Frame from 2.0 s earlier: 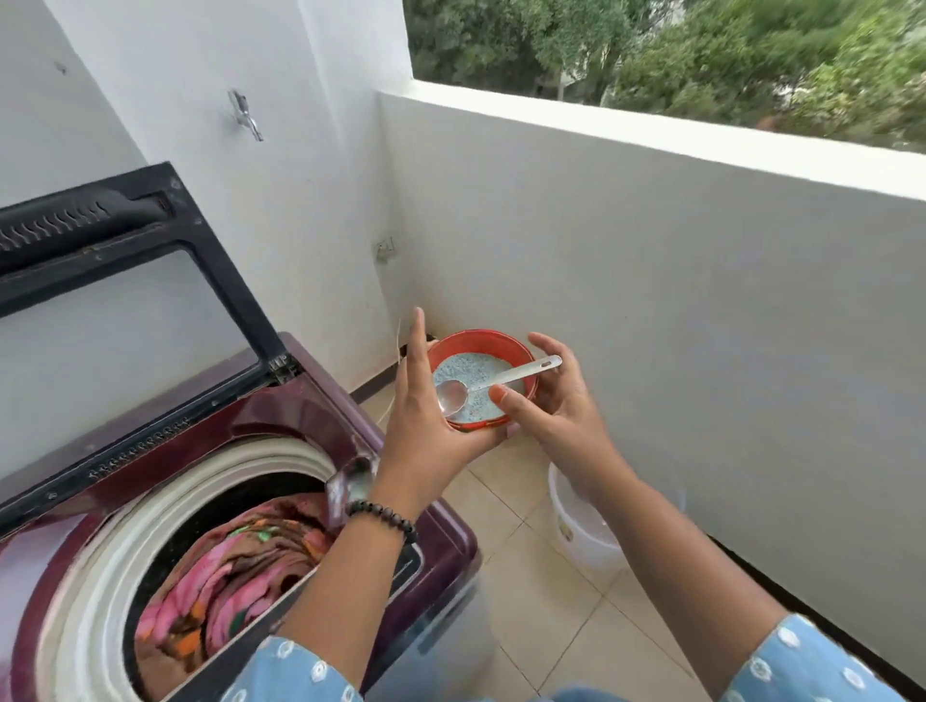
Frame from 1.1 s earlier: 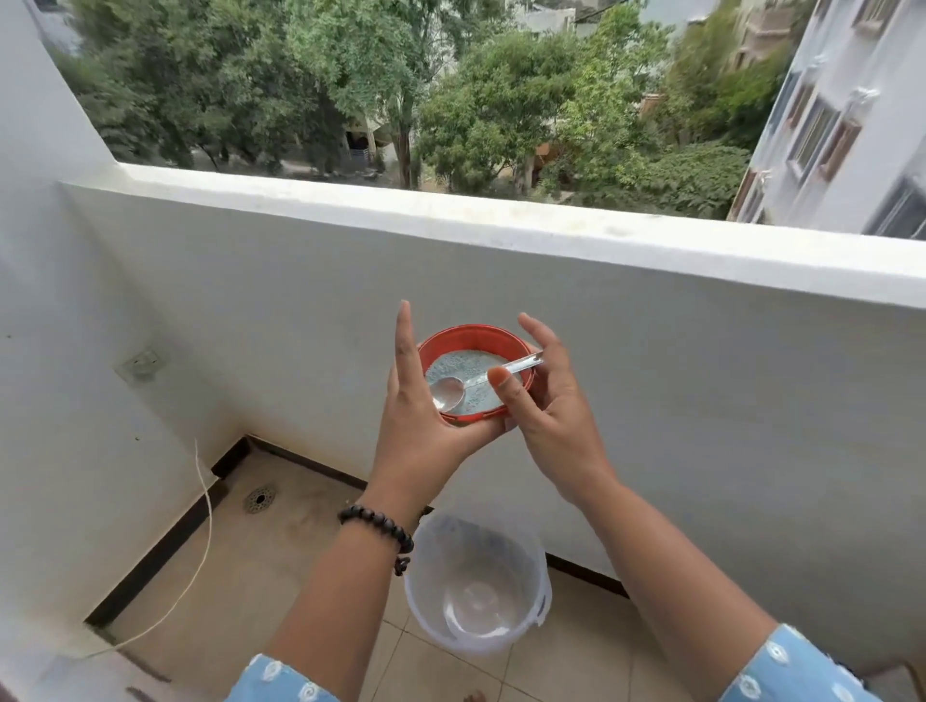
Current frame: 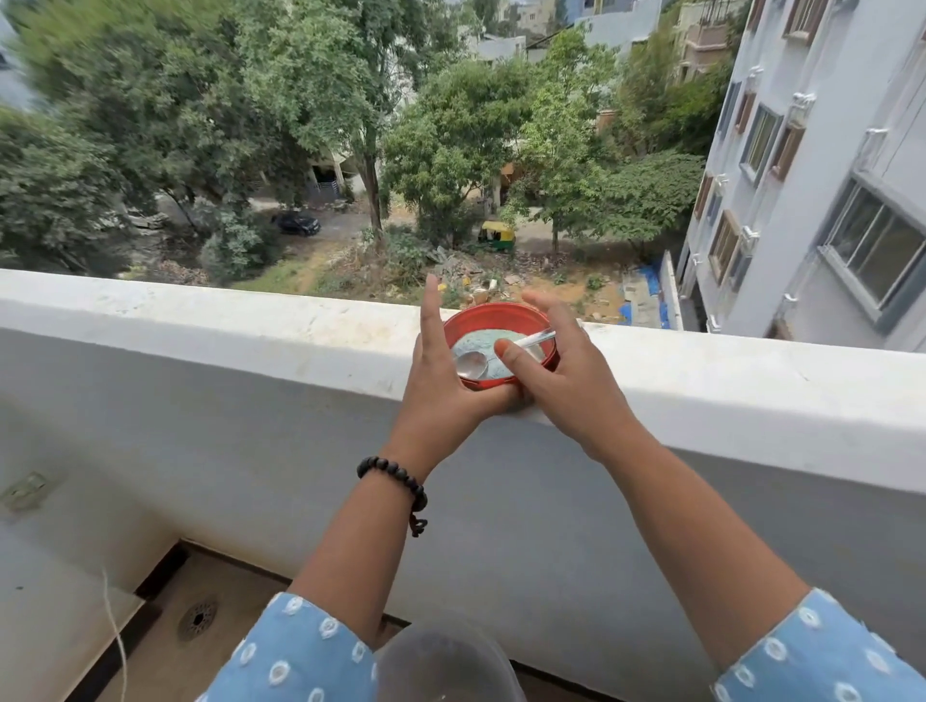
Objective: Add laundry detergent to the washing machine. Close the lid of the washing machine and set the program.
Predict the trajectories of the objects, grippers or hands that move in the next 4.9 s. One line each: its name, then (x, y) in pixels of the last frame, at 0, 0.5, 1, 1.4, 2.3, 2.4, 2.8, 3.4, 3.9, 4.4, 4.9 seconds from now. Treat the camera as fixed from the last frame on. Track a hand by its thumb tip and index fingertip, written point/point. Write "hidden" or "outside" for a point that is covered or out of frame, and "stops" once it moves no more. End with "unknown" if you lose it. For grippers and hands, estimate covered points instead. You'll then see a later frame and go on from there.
red-rimmed detergent tub: (499, 346) (489, 348) (476, 347) (476, 347) (476, 347) hidden hidden hidden hidden hidden hidden
metal spoon: (499, 353) (516, 333) (516, 333) hidden hidden hidden hidden hidden hidden hidden hidden
left hand: (532, 386)/(436, 268) (534, 358)/(441, 252) (511, 313)/(426, 235) (455, 316)/(385, 255) outside outside unknown
right hand: (499, 343)/(516, 294) (521, 310)/(547, 254) (517, 288)/(522, 238) (462, 294)/(462, 250) outside outside unknown

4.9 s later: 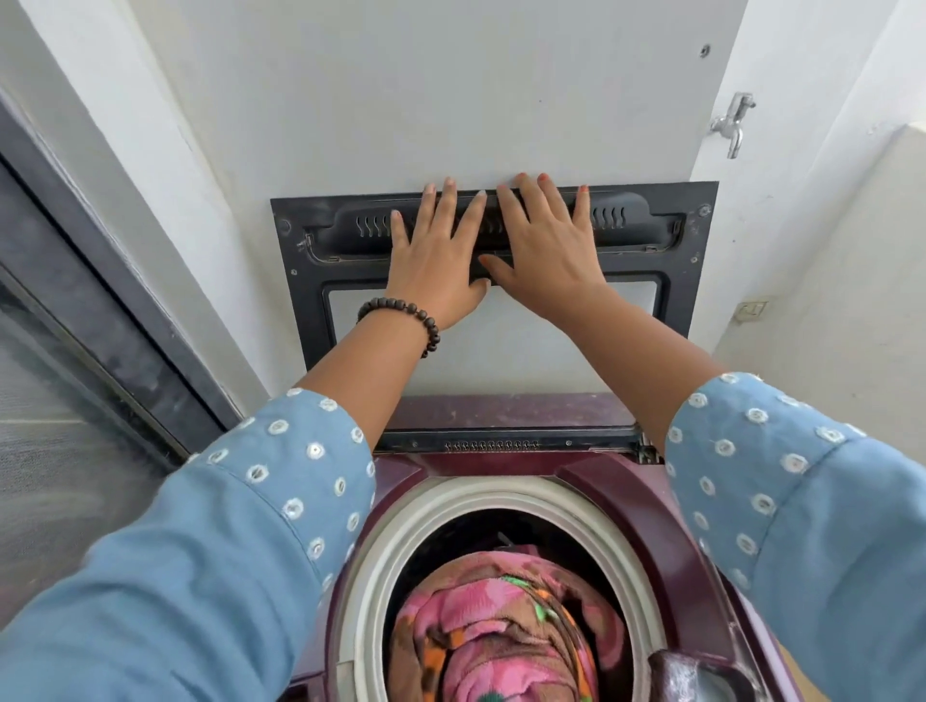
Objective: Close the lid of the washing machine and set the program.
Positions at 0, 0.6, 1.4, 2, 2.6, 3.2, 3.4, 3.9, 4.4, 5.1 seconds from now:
washing machine lid with window: (492, 321) (497, 336) (501, 420) (503, 530) (501, 554) (499, 564) stops
left hand: (484, 275)/(475, 191) (500, 285)/(485, 189) (483, 453)/(493, 393) outside/(486, 628) outside outside outside outside outside outside
right hand: (485, 253)/(507, 183) (491, 243)/(517, 198) (520, 452)/(541, 425) outside/(509, 644) outside outside outside outside outside outside

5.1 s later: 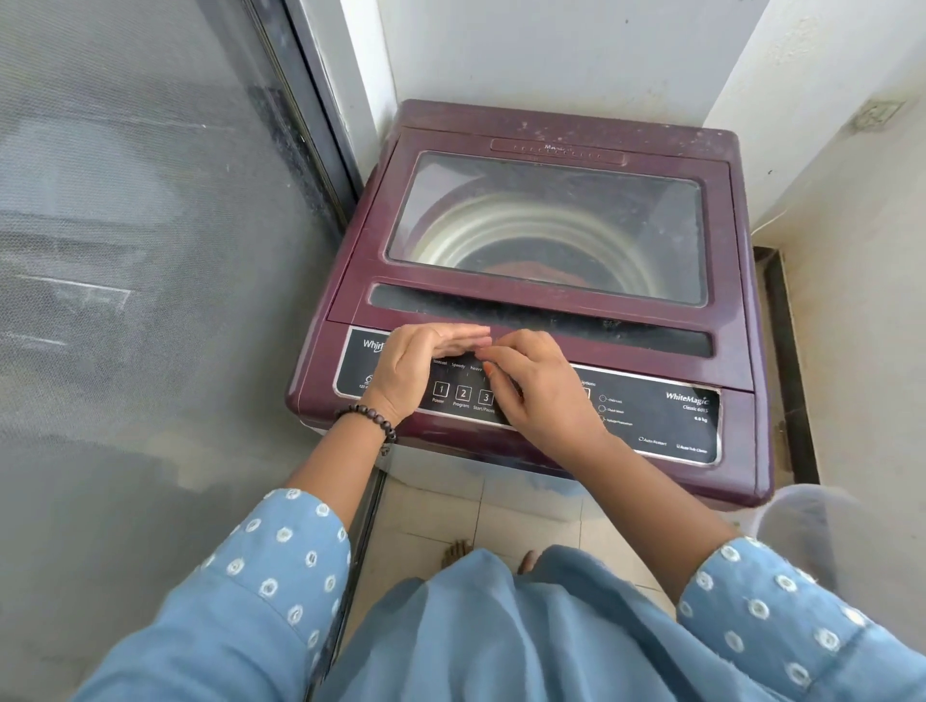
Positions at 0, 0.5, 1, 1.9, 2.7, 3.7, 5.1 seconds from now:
left hand: (437, 332)/(485, 330) (456, 325)/(500, 344) (467, 326)/(515, 344) (464, 330)/(510, 349) (462, 330)/(511, 347) (466, 337)/(512, 340) (493, 334)/(543, 357)
right hand: (494, 364)/(483, 355) (472, 389)/(462, 380) (455, 394)/(446, 386) (450, 394)/(448, 390) (458, 391)/(453, 386) (465, 385)/(460, 380) (535, 401)/(517, 384)

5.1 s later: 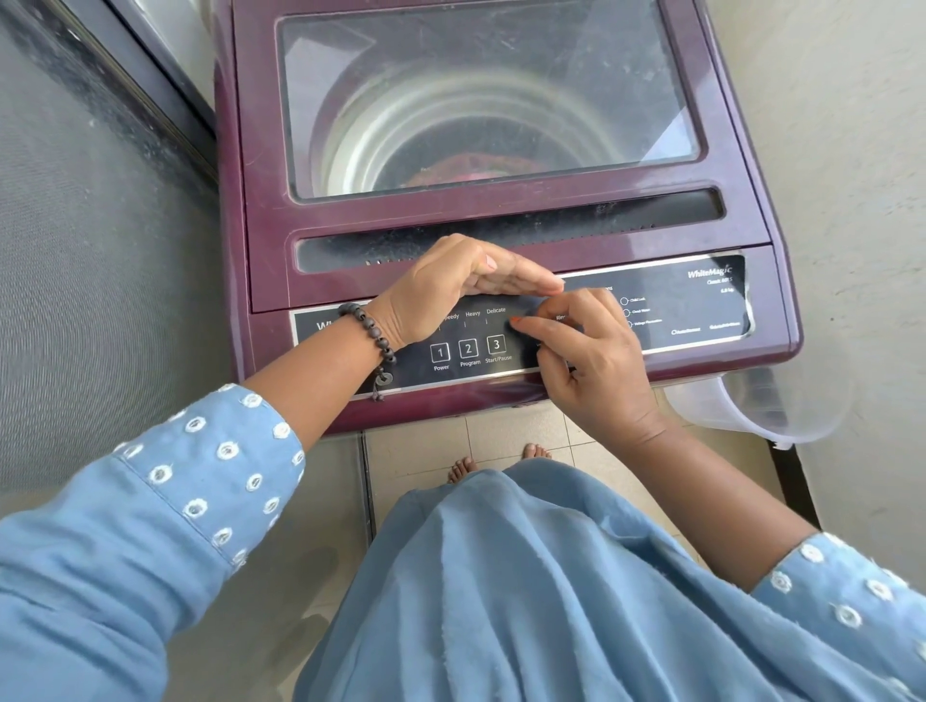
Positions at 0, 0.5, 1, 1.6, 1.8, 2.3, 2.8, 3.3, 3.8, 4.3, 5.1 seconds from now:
left hand: (488, 264)/(553, 274) (488, 268)/(553, 283) (487, 269)/(552, 284) (485, 266)/(552, 281) (486, 269)/(551, 284) (485, 267)/(550, 284) (488, 267)/(547, 282) (486, 265)/(553, 274) (488, 266)/(559, 276) (507, 251)/(569, 268) (609, 248)/(664, 270)
right hand: (557, 329)/(526, 315) (552, 342)/(513, 341) (543, 341)/(506, 337) (532, 343)/(505, 344) (528, 345)/(507, 348) (526, 336)/(510, 348) (536, 340)/(508, 342) (557, 322)/(525, 317) (574, 316)/(533, 302) (631, 292)/(590, 274) (655, 313)/(619, 304)

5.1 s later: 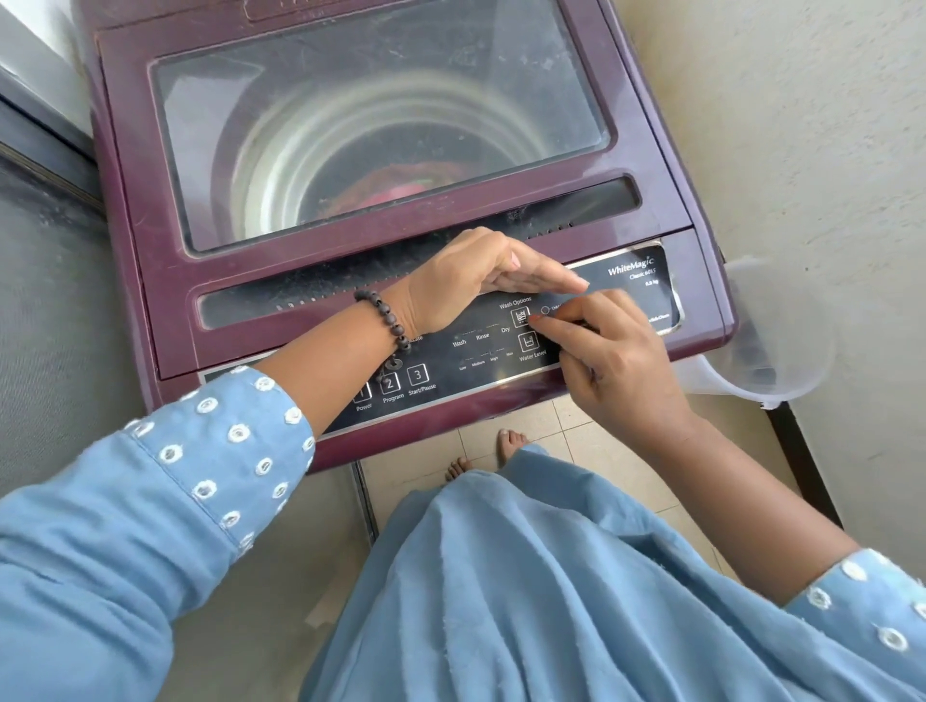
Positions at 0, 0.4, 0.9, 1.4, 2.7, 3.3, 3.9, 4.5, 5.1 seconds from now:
right hand: (575, 320)/(541, 313) (560, 326)/(530, 312) (556, 321)/(528, 312) (563, 326)/(530, 311) stops

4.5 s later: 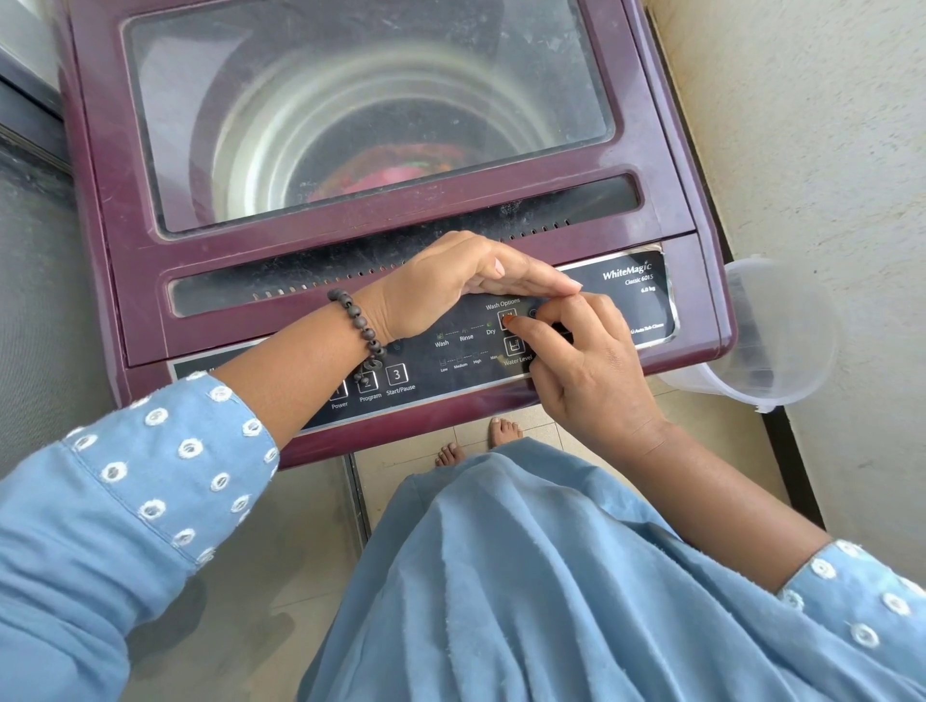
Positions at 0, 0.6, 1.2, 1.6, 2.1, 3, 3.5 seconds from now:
left hand: (498, 270)/(575, 275) (501, 275)/(567, 283) (499, 262)/(554, 281) (504, 266)/(565, 283) (499, 263)/(577, 257) (401, 287)/(478, 290) (354, 308)/(431, 298)
right hand: (553, 337)/(520, 315) (553, 332)/(522, 309) (551, 324)/(520, 298) (563, 329)/(524, 304) (564, 322)/(526, 301) (472, 327)/(463, 324) (429, 327)/(448, 329)

